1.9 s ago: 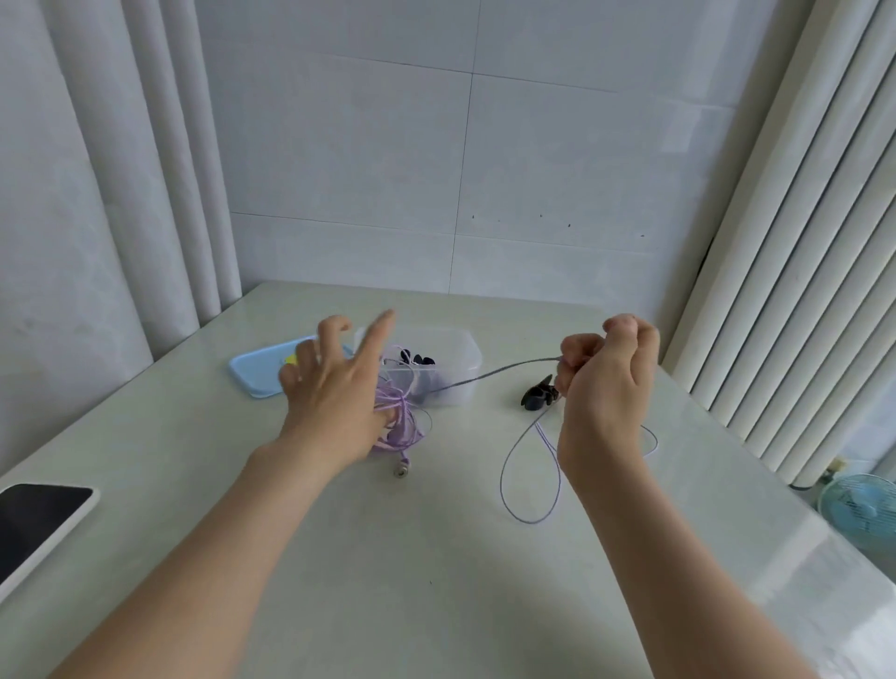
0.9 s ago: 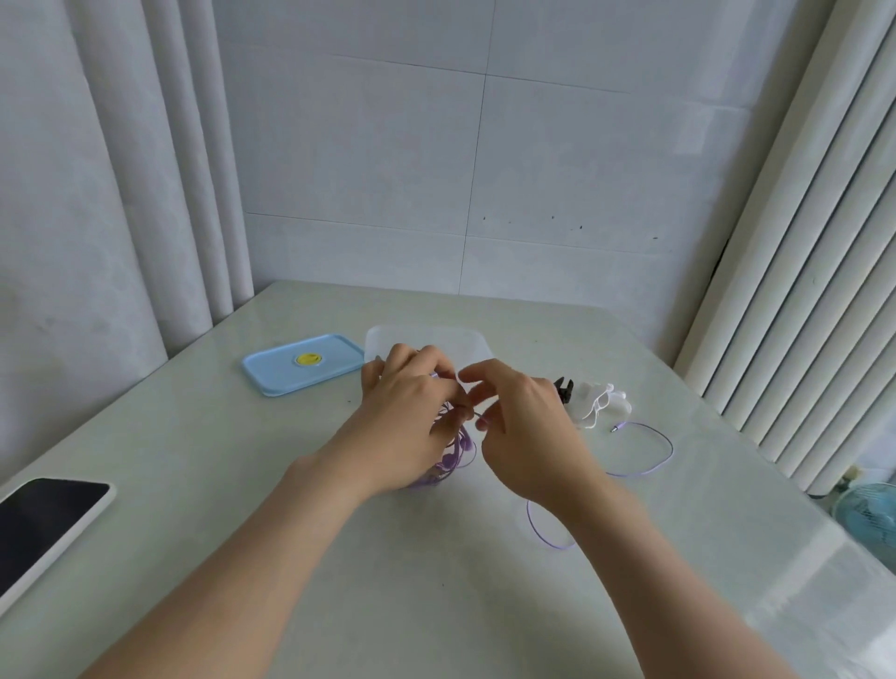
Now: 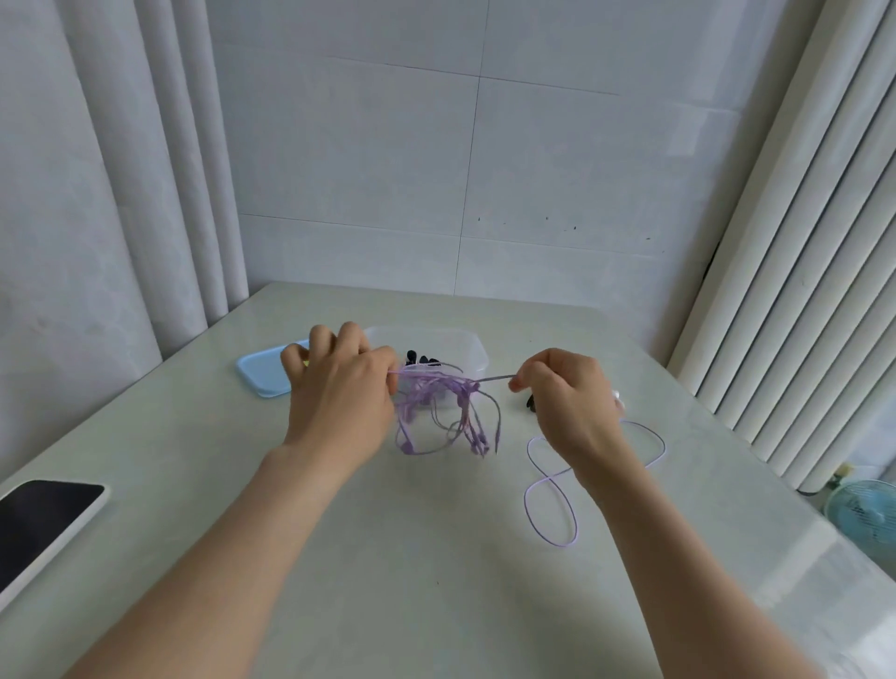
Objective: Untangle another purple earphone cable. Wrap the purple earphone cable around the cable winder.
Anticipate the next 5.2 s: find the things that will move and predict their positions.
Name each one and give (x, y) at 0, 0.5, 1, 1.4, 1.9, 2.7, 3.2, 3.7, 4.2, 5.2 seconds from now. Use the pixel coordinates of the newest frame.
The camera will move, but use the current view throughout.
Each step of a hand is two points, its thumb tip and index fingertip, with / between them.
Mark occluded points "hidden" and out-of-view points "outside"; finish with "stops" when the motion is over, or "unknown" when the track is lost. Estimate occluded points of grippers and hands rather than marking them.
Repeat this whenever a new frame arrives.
purple wired earphones: (532, 448) (535, 450) (538, 472) (534, 453) (519, 450) (510, 465) (527, 465) (517, 481) (525, 474) (569, 495)
purple wired earphones: (434, 403) (451, 434) (469, 444) (461, 432) (442, 443) (433, 418) (431, 412) (383, 480) (381, 508) (395, 507)
left hand: (361, 385)/(384, 388) (400, 398)/(445, 352) (475, 429)/(489, 415) (429, 413)/(480, 407) (487, 384)/(458, 414) (450, 366)/(462, 374) (413, 378)/(461, 370) (390, 450)/(434, 419) (379, 450)/(392, 461) (576, 401)/(572, 407)
right hand: (532, 371)/(513, 389) (577, 343)/(560, 342) (556, 313)/(539, 327) (595, 328)/(575, 333) (592, 329)/(575, 329) (461, 391)/(481, 419) (502, 333)/(491, 379) (489, 346)/(462, 363) (546, 390)/(546, 410) (630, 418)/(627, 415)

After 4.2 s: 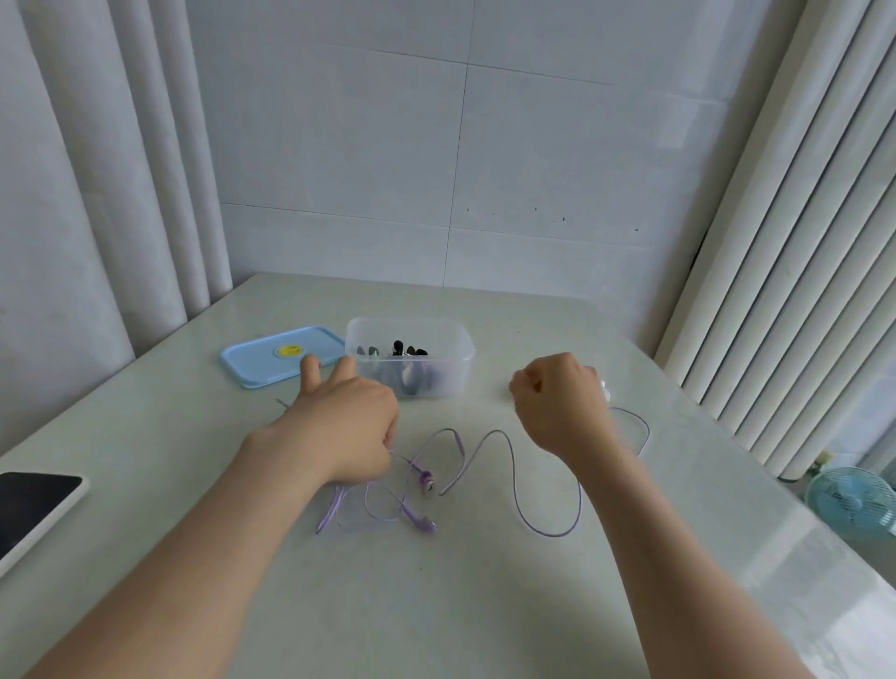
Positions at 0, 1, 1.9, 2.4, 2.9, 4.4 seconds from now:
purple wired earphones: (510, 462) (554, 482) (537, 466) (525, 457) (523, 459) (529, 522)
white cable winder: (587, 386) (592, 386) (517, 338) (471, 350) (468, 349) (481, 350)
left hand: (364, 439)/(377, 450) (561, 389)/(557, 396) (507, 369)/(538, 368) (466, 344)/(482, 355) (483, 354)/(490, 360) (479, 363)/(474, 374)
right hand: (531, 378)/(531, 399) (614, 406)/(611, 403) (505, 342)/(492, 341) (494, 353)/(480, 341) (492, 349)/(484, 355) (501, 350)/(486, 371)

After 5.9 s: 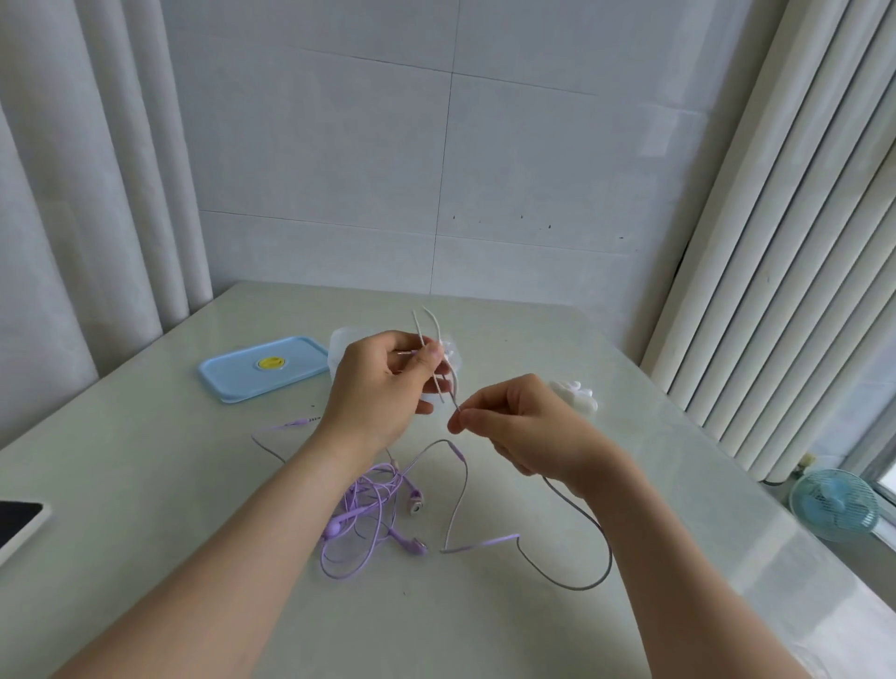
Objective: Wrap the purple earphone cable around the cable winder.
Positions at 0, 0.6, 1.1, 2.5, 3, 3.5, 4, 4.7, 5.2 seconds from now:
purple wired earphones: (515, 536) (503, 445) (509, 435) (474, 454) (478, 462) (526, 452) (473, 474) (495, 478) (495, 401)
white cable winder: (437, 356) (493, 412) (500, 411) (487, 384) (453, 356) (494, 395) (443, 358) (492, 380) (498, 397)
left hand: (431, 346)/(435, 350) (487, 426)/(488, 423) (497, 416)/(506, 408) (484, 394)/(485, 378) (451, 356)/(451, 348) (487, 399)/(499, 382) (443, 356)/(441, 351) (484, 391)/(492, 389) (485, 402)/(496, 396)
right hand: (467, 415)/(455, 433) (587, 329)/(570, 345) (575, 356)/(555, 366) (520, 370)/(508, 394) (459, 404)/(446, 432) (550, 340)/(533, 368) (449, 407)/(444, 447) (525, 340)/(513, 369) (549, 327)/(531, 348)

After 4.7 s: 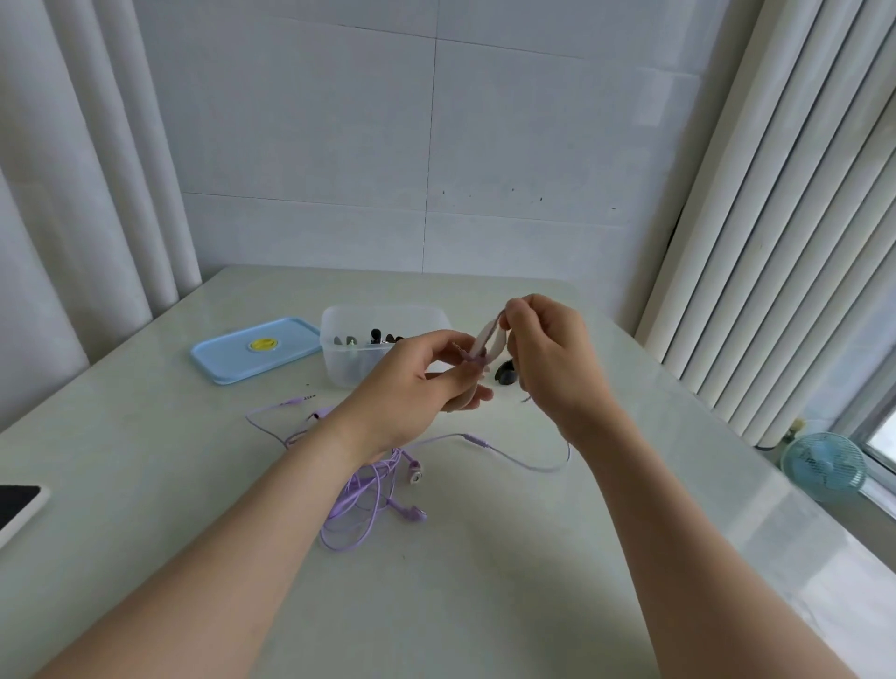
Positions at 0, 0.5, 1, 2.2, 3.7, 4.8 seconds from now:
purple wired earphones: (490, 445) (488, 371) (480, 380) (509, 426) (484, 374) (490, 377)
white cable winder: (484, 350) (491, 367) (475, 333) (480, 365) (481, 374) (490, 379)
left hand: (477, 361)/(485, 359) (478, 372)/(489, 366) (466, 343)/(476, 336) (483, 362)/(479, 357) (473, 380)/(487, 360) (481, 395)/(489, 371)
right hand: (516, 308)/(505, 338) (540, 295)/(523, 317) (486, 339)/(489, 373) (490, 334)/(477, 357) (542, 302)/(526, 327) (510, 303)/(534, 351)

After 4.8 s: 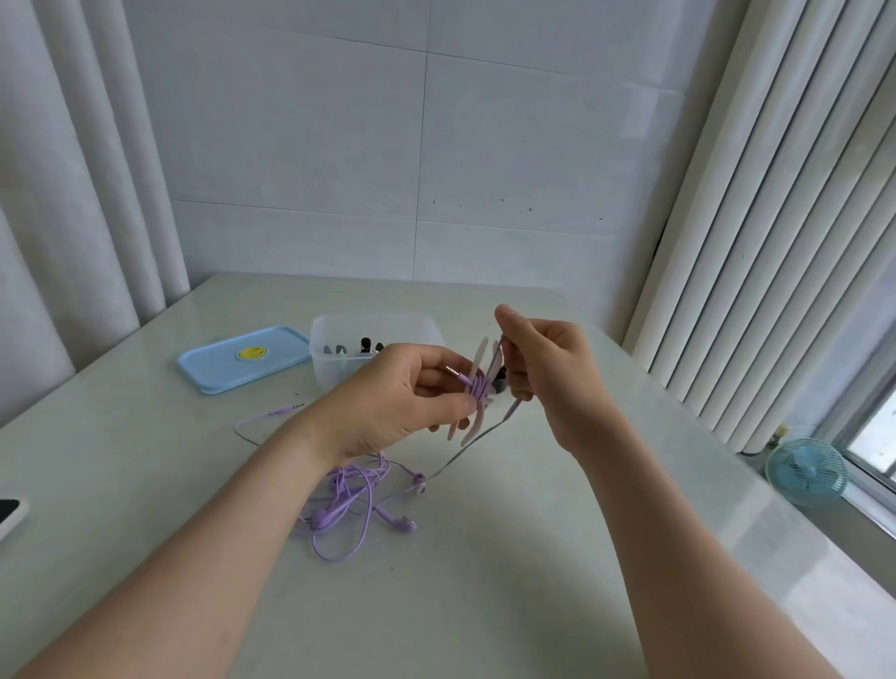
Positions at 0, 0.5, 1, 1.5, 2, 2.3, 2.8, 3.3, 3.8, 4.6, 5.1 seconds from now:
purple wired earphones: (479, 386) (473, 362) (382, 323) (462, 383) (475, 388) (427, 327) (459, 388) (456, 347) (438, 349) (443, 333) (423, 358)
white cable winder: (479, 389) (474, 361) (380, 319) (462, 383) (476, 389) (426, 325) (460, 388) (456, 348) (438, 349) (446, 340) (426, 350)
left hand: (469, 405)/(478, 381) (465, 384)/(478, 356) (382, 331)/(368, 319) (447, 397)/(459, 385) (467, 408)/(478, 391) (428, 338)/(426, 325) (451, 407)/(458, 386) (450, 363)/(451, 343) (436, 362)/(434, 352) (438, 348)/(444, 337) (416, 366)/(417, 353)
right hand: (499, 313)/(522, 361) (486, 327)/(494, 378) (432, 391)/(410, 420) (537, 294)/(510, 325) (527, 319)/(507, 349) (458, 395)/(469, 427) (492, 330)/(498, 364) (472, 367)/(474, 402) (475, 354)/(457, 374) (465, 375)/(462, 411) (466, 368)/(457, 387)

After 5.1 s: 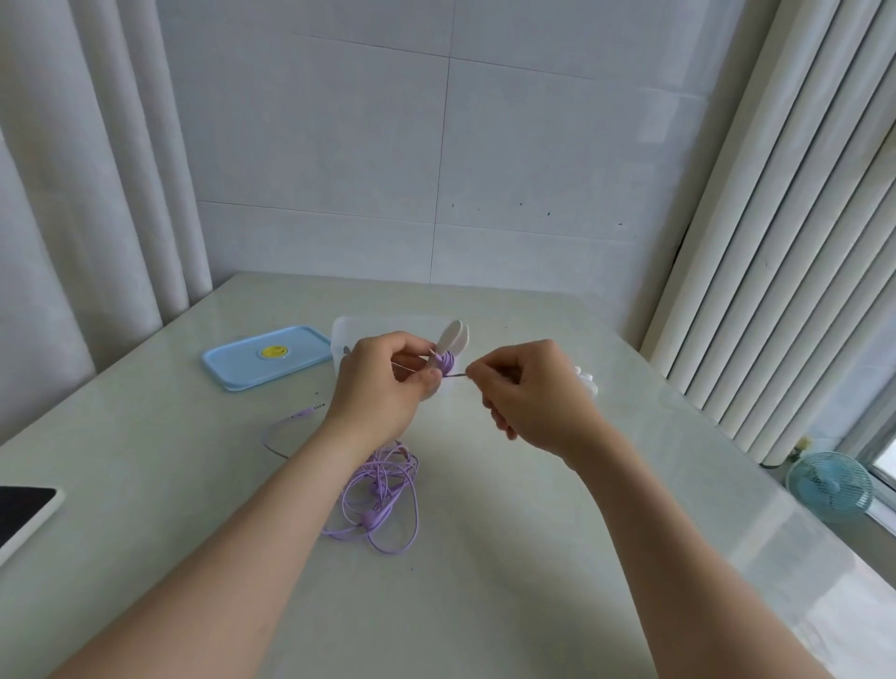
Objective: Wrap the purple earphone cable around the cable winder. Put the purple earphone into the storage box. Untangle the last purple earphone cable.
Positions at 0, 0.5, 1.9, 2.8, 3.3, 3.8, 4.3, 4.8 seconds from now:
purple wired earphones: (444, 361) (496, 397) hidden (423, 350) stops
purple wired earphones: (378, 494) (378, 494) (378, 494) (370, 486) (409, 453) (435, 419) (418, 398) (421, 392)
white cable winder: (447, 353) (496, 397) (416, 327) (418, 358) stops
left hand: (436, 368)/(437, 356) (480, 405)/(494, 398) (368, 357)/(386, 350) (353, 333)/(346, 372) (420, 382)/(394, 410) (346, 295)/(374, 323) (358, 291)/(331, 348) (349, 321)/(323, 372)
right hand: (486, 371)/(478, 390) (524, 336)/(521, 373) (430, 332)/(438, 329) (383, 424)/(414, 438) (478, 329)/(471, 334) (481, 324)/(486, 334) (528, 303)/(537, 352) (532, 309)/(539, 345)

